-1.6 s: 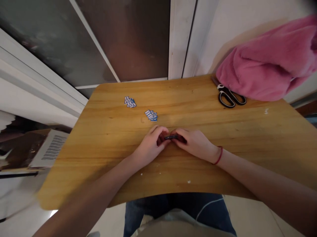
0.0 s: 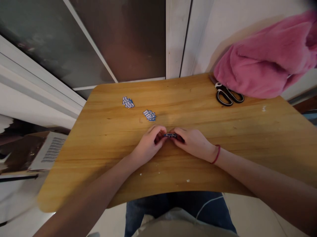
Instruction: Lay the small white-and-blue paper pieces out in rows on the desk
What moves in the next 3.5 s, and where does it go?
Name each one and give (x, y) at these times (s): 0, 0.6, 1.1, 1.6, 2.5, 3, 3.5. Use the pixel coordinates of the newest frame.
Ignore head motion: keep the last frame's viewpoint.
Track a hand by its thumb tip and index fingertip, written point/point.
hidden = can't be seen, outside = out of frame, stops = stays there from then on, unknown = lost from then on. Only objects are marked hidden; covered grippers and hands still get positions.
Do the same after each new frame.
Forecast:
stack of white-and-blue paper pieces: (170, 135) (171, 136) (170, 136) (172, 127) (169, 127) stops
left hand: (166, 138)/(166, 136) (164, 137)/(166, 138) (165, 137)/(165, 136) (174, 133)/(176, 130) (175, 129)/(171, 137) (175, 128)/(173, 133) (174, 129)/(172, 132)
right hand: (173, 139)/(171, 136) (173, 139)/(171, 136) (173, 138)/(172, 136) (174, 129)/(174, 135) (175, 127)/(178, 128) (176, 126)/(178, 128) (179, 123)/(179, 126)

